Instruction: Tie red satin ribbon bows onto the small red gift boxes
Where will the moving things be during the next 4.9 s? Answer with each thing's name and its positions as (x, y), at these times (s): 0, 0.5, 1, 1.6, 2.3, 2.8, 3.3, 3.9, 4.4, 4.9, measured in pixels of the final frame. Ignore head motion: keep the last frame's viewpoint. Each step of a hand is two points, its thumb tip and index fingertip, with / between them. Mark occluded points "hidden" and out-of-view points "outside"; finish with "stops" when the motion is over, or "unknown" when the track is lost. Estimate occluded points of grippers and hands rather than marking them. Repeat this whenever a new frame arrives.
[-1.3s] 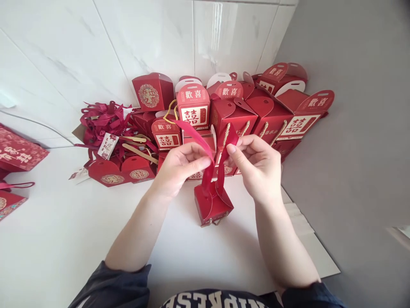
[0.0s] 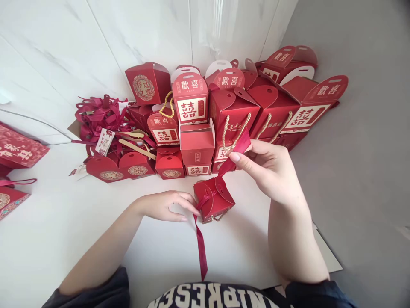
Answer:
red satin ribbon: (210, 192) (212, 191) (212, 193) (210, 184) (202, 187) (211, 179) (230, 157) (230, 162) (230, 165) (230, 157)
left hand: (187, 222)/(202, 218) (187, 227)/(195, 226) (140, 131)/(162, 161) (211, 161)/(208, 160) (211, 163)/(201, 155) (203, 174)/(212, 164) (215, 213)/(219, 182) (215, 201)/(215, 199) (213, 209)/(212, 192) (215, 210)/(220, 198)

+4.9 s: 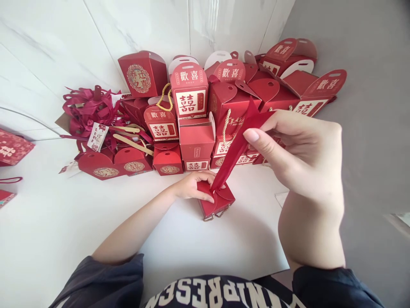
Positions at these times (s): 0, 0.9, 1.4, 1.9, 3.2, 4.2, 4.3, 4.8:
small red gift box with gold cord handles: (216, 198) (221, 200) (222, 201) (216, 200) (221, 195) (208, 212) (209, 211) (212, 208)
red satin ribbon: (235, 150) (229, 155) (240, 148) (216, 171) (212, 193) (217, 202) stops
left hand: (216, 204)/(220, 192) (225, 198)/(228, 195) (226, 194)/(229, 193) (220, 189)/(220, 191) (225, 195)/(219, 195) (211, 200)/(213, 204) (211, 199)/(214, 203) (213, 202)/(217, 202)
right hand: (250, 133)/(252, 150) (239, 133)/(247, 151) (265, 119)/(253, 133) (219, 183)/(215, 182) (189, 230)/(189, 229) (225, 217)/(220, 218) (226, 215)/(220, 217) (228, 214)/(221, 214)

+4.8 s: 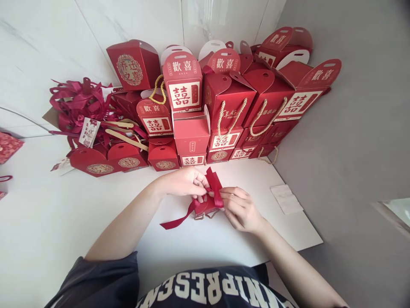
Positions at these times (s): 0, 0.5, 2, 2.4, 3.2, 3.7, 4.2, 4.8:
small red gift box with gold cord handles: (207, 202) (208, 194) (207, 191) (208, 192) (210, 195) (210, 197) (206, 198) (209, 205)
red satin ribbon: (213, 193) (210, 198) (208, 183) (211, 183) (216, 186) (215, 188) (210, 191) (209, 200)
left hand: (208, 195)/(212, 195) (205, 194)/(208, 194) (202, 181)/(200, 188) (204, 183)/(202, 188) (205, 189)/(210, 194) (206, 189)/(206, 192) (197, 192)/(186, 199) (192, 208)/(176, 203)
right hand: (224, 207)/(216, 207) (239, 234)/(236, 233) (214, 181)/(209, 177) (218, 175)/(214, 175) (224, 169)/(220, 175) (221, 182)/(221, 177) (226, 189)/(227, 187) (226, 187)/(240, 198)

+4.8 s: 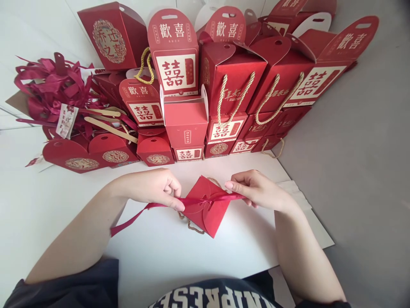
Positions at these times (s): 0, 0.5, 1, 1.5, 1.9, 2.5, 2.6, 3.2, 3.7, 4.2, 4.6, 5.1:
small red gift box with gold cord handles: (206, 206) (210, 192) (211, 193) (205, 191) (204, 195) (201, 196) (202, 196) (204, 194) stops
red satin ribbon: (206, 200) (209, 187) (208, 189) (208, 183) (206, 186) (201, 187) (200, 187) (200, 183) (199, 185) (203, 185) (203, 186) (204, 189)
left hand: (185, 210)/(166, 205) (194, 196)/(179, 202) (177, 204)/(177, 206) (194, 191)/(193, 192) (202, 183)/(199, 187) (205, 192)/(206, 187) (205, 193)/(207, 187) (205, 190)/(199, 183) (202, 182)/(195, 183) (197, 192)/(199, 173) (192, 187)/(179, 190) (195, 206)/(177, 205)
right hand: (225, 185)/(242, 198) (225, 184)/(230, 190) (228, 183)/(234, 190) (225, 183)/(231, 189) (222, 185)/(227, 191) (212, 191)/(204, 189) (206, 188)/(198, 187) (208, 178)/(207, 180) (207, 180)/(207, 181) (207, 192)/(206, 175) (229, 178)/(224, 174) (211, 191)/(209, 187)

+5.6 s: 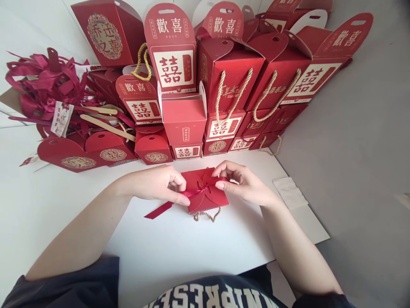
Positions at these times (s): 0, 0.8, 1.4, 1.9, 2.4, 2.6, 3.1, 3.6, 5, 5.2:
small red gift box with gold cord handles: (204, 191) (197, 185) (198, 185) (197, 187) (196, 191) (193, 185) (192, 188) stops
red satin ribbon: (203, 187) (197, 179) (199, 178) (199, 181) (197, 186) (199, 181) (196, 179) (191, 181) stops
left hand: (191, 204)/(174, 201) (191, 177)/(175, 184) (187, 179)/(173, 184) (184, 185)/(173, 187) (177, 199)/(176, 198) (186, 195)/(185, 197) (197, 185)/(198, 181) (197, 187)/(199, 180) (195, 179)/(189, 177) (195, 176)/(188, 177)
right hand: (216, 184)/(215, 181) (206, 212)/(202, 177) (222, 173)/(220, 171) (219, 175)/(230, 188) (216, 180)/(227, 186) (215, 180)/(226, 187) (217, 179)/(220, 186) (199, 183)/(189, 179) (200, 179)/(199, 182) (204, 184)/(198, 188)

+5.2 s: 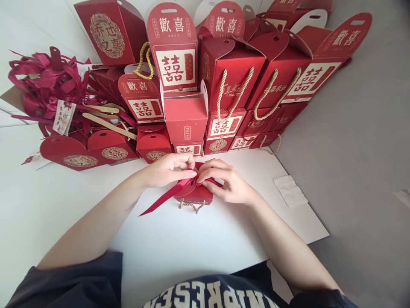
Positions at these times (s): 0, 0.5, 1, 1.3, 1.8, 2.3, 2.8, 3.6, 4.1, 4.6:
red satin ribbon: (192, 181) (196, 177) (202, 178) (206, 180) (202, 176) (202, 176) (201, 175) (199, 179) (199, 178) (198, 184)
left hand: (196, 174)/(189, 175) (196, 181)/(197, 174) (195, 174)/(197, 178) (198, 175)/(198, 182) (200, 179)/(183, 176) (194, 179)/(190, 178) (185, 175)/(190, 182) (189, 178)/(188, 177) (186, 178)/(182, 173) (191, 187)/(179, 183)
right hand: (205, 182)/(199, 186) (202, 178)/(203, 177) (209, 170)/(206, 172) (203, 178)/(200, 177) (206, 176)/(204, 177) (213, 174)/(211, 177) (219, 171)/(213, 166) (215, 178)/(211, 180) (210, 176)/(214, 179) (207, 177)/(212, 186)

